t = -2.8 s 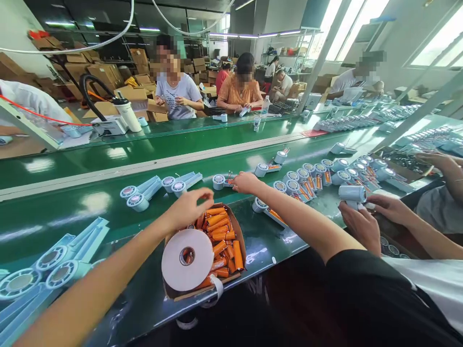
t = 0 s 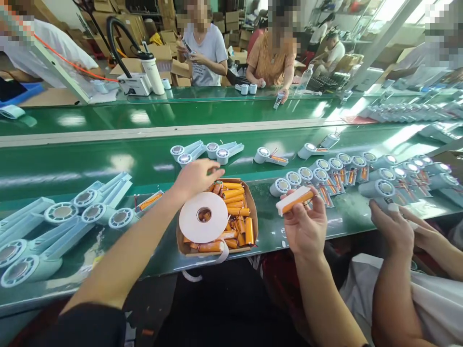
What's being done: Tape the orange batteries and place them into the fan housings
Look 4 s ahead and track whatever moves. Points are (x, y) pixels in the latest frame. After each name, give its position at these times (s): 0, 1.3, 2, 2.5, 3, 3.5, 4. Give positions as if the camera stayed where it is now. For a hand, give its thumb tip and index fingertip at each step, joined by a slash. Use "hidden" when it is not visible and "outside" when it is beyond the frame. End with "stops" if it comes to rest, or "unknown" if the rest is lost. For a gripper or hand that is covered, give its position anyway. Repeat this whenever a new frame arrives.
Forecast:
white tape roll: (203, 217) (203, 217) (203, 217) (196, 220) (106, 239) (177, 241) (184, 243)
orange battery: (295, 200) (250, 156) (252, 162) (255, 171) stops
light blue fan housing: (229, 152) (243, 162) (245, 156) (248, 167) stops
left hand: (223, 173)/(222, 171) (236, 165)/(237, 165) (242, 157)/(244, 154) (194, 244)/(201, 223) (140, 249)/(114, 239) (168, 258)/(178, 247) (172, 261)/(195, 251)
right hand: (293, 202)/(305, 187) (249, 159)/(245, 152) (245, 167)/(246, 167) (233, 202)/(232, 198) (212, 220)/(212, 216) (224, 213)/(226, 197) (214, 262)/(216, 232)

